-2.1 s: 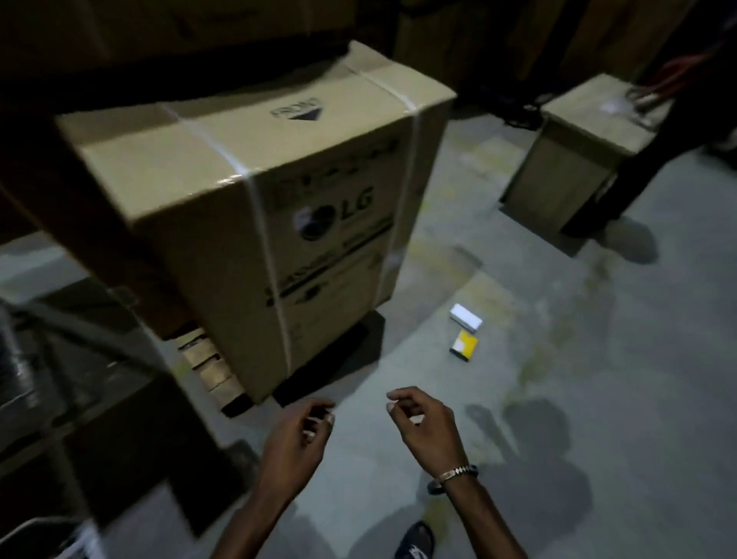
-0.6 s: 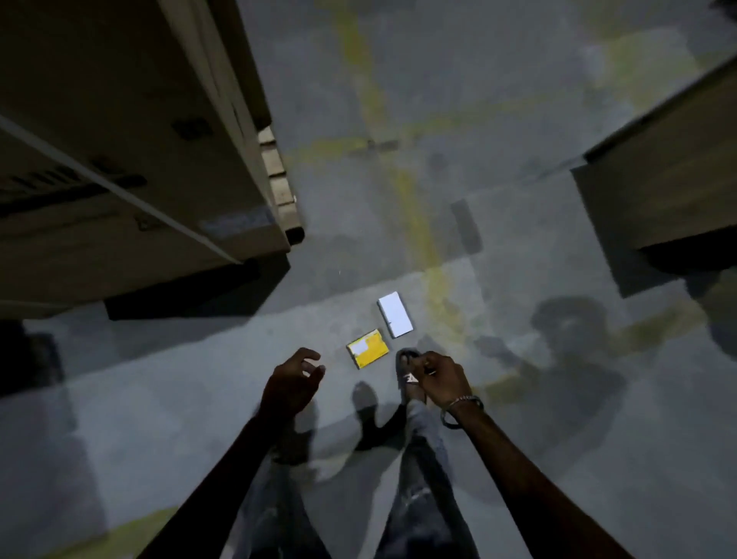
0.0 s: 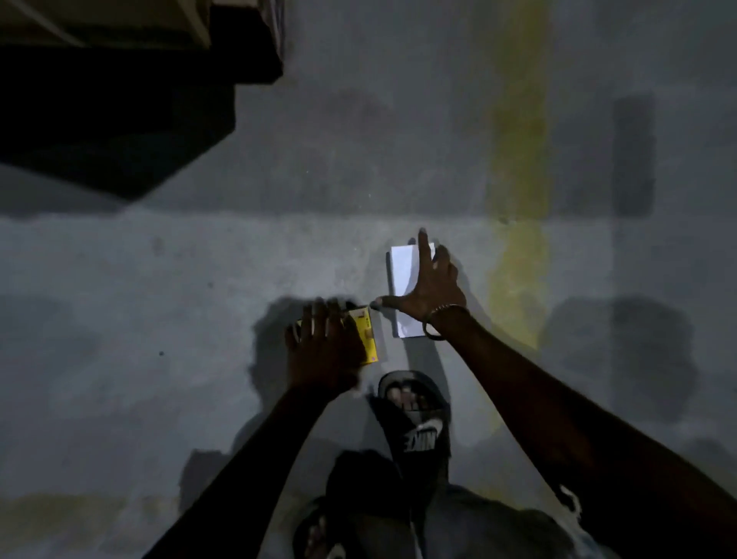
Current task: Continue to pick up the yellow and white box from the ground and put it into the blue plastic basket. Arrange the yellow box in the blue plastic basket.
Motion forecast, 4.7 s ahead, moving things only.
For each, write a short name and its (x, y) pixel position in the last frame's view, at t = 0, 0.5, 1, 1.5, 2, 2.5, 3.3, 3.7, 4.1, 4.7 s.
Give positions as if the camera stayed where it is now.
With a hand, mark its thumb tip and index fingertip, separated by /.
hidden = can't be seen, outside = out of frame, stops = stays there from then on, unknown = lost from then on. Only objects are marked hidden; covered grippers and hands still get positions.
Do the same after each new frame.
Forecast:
white rectangular box: (410, 289) (426, 365) hidden hidden hidden hidden hidden hidden hidden hidden
yellow charger box: (342, 338) (204, 474) hidden hidden hidden hidden hidden hidden hidden hidden
left hand: (357, 377)/(330, 314) (300, 487)/(166, 472) unknown
right hand: (377, 302)/(425, 233) (352, 359)/(428, 268) unknown

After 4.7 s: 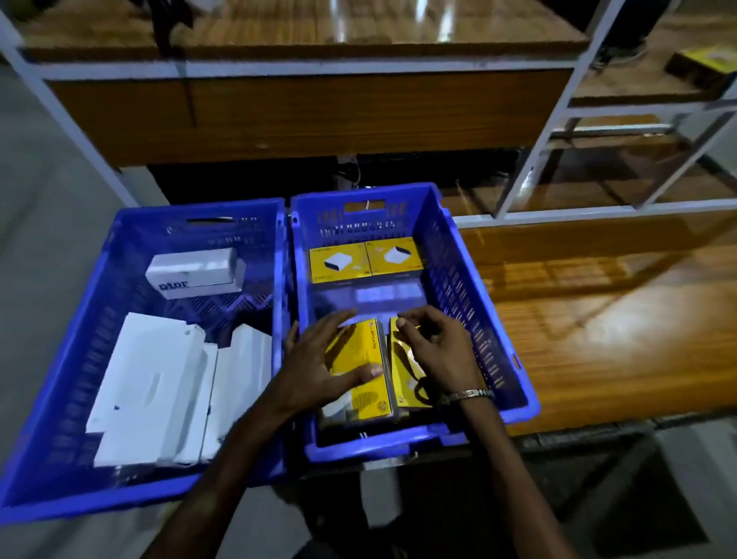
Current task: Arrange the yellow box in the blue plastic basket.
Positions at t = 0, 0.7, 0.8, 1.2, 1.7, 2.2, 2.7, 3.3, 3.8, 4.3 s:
yellow charger box: (354, 372) (345, 285) (368, 280) (399, 264) (392, 254) (390, 243) stops
yellow charger box: (412, 367) (412, 367) (412, 367) (412, 367) (412, 367) (412, 367) (412, 367) (423, 367) (410, 269) (379, 278)
left hand: (379, 370)/(359, 308) (309, 246)/(337, 235) (320, 253)/(346, 249) (375, 268)/(362, 255) (381, 257)/(369, 244) (383, 259)/(361, 245) (380, 263)/(376, 262) (404, 332)/(406, 335) (385, 256)/(384, 257) (360, 252)/(358, 253)
right hand: (399, 322)/(400, 324) (398, 271)/(388, 277) (393, 260)/(388, 261) (424, 259)/(429, 249) (392, 285)/(413, 260) (399, 264)/(398, 251) (403, 266)/(406, 254) (417, 348)/(425, 330) (442, 245)/(441, 244) (407, 285)/(414, 270)

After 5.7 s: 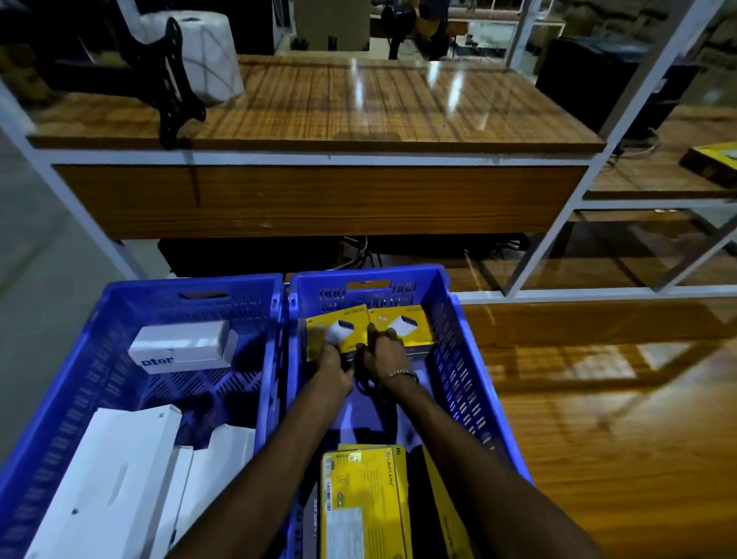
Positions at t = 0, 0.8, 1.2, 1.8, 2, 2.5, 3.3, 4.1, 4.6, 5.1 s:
yellow charger box: (363, 505) (363, 505) (363, 505) (363, 505) (363, 505) (345, 519) (394, 398) (394, 383) (397, 377) (400, 383)
right hand: (360, 345)/(373, 331) (369, 346)/(371, 340) (389, 347)/(386, 345) (389, 359)/(385, 364) (371, 446)/(379, 432) (354, 486)/(368, 451) (434, 405)/(433, 386) (409, 387)/(413, 399) unknown

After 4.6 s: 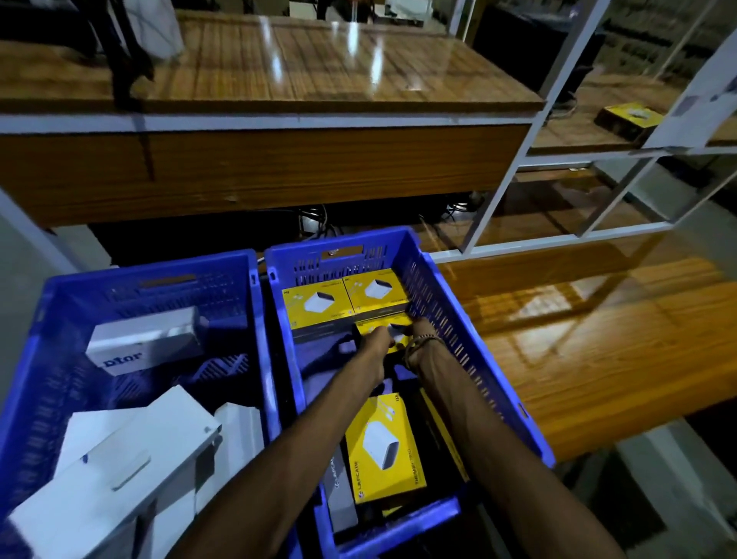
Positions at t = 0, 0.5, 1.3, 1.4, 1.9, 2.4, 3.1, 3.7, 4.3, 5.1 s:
yellow charger box: (443, 436) (443, 436) (461, 422) (467, 423) (416, 349) (399, 346) (395, 329) stops
yellow charger box: (383, 446) (383, 446) (383, 446) (383, 446) (383, 446) (383, 446) (383, 446) (383, 446) (396, 430) (405, 359)
left hand: (392, 341)/(401, 339) (384, 345)/(380, 342) (453, 411)/(435, 392) (458, 407)/(443, 383) (378, 334)/(379, 331) (377, 369)/(364, 357) (393, 340)/(382, 339) (378, 391)/(371, 363) (403, 389)/(380, 391) (397, 361)/(369, 334)

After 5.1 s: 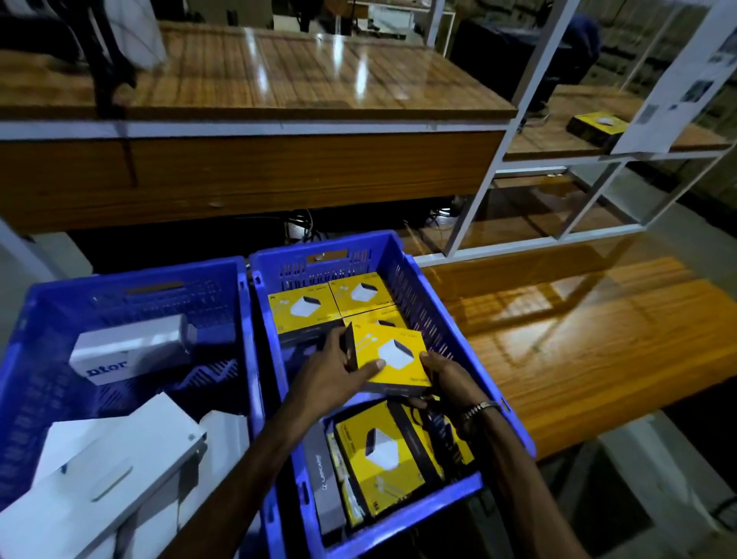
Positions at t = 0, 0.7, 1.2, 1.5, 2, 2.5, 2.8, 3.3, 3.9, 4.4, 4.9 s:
yellow charger box: (389, 356) (329, 344) (326, 345) (325, 353) (314, 345) (314, 355) stops
yellow charger box: (380, 454) (380, 454) (380, 454) (380, 454) (380, 454) (380, 454) (380, 454) (374, 451) (378, 404) (382, 376) (381, 395)
left hand: (381, 357)/(354, 333) (329, 373)/(293, 322) (325, 386)/(312, 325) (318, 389)/(316, 328) (321, 350)/(320, 339) (322, 372)/(317, 340) (347, 368)/(343, 361) (387, 446)/(370, 400) (385, 354)/(386, 364) (380, 330)/(378, 328) (390, 353)/(375, 344)
right hand: (418, 355)/(407, 365) (356, 342)/(361, 339) (353, 336)/(354, 335) (348, 357)/(352, 354) (347, 368)/(348, 342) (345, 353)/(346, 354) (358, 364)/(355, 342) (424, 420)/(423, 393) (428, 360)/(412, 377) (421, 378)/(416, 364) (408, 354)/(401, 356)

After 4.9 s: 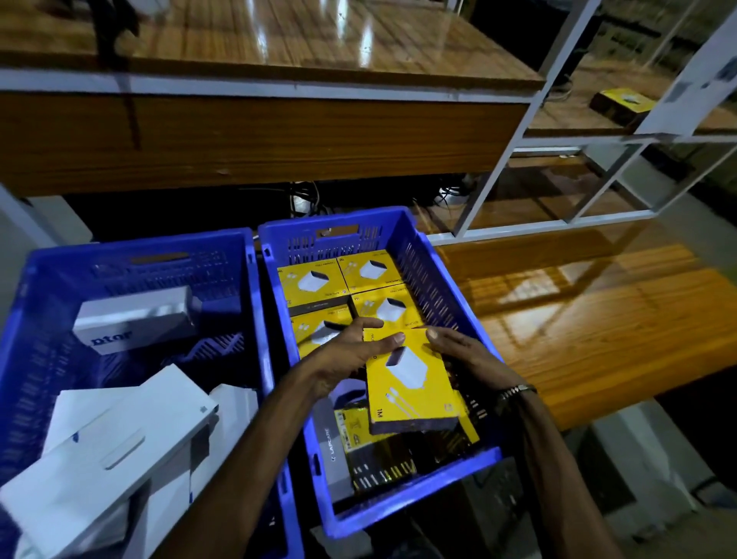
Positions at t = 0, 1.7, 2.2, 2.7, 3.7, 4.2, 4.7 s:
yellow charger box: (409, 376) (325, 324) (325, 325) (325, 325) (325, 325) hidden hidden
yellow charger box: (458, 424) (458, 424) (458, 424) (489, 410) (462, 353) (417, 307) (397, 310)
left hand: (404, 332)/(387, 323) (320, 334)/(327, 315) (413, 372)/(397, 369) (435, 391)/(415, 384) (389, 347)/(374, 325) (340, 290)/(346, 300) (339, 293)/(341, 293)
right hand: (424, 334)/(413, 336) (363, 333)/(362, 334) (435, 350)/(439, 345) (454, 382)/(448, 352) (450, 357)/(456, 331) (425, 379)/(414, 362) (432, 421)/(437, 412)

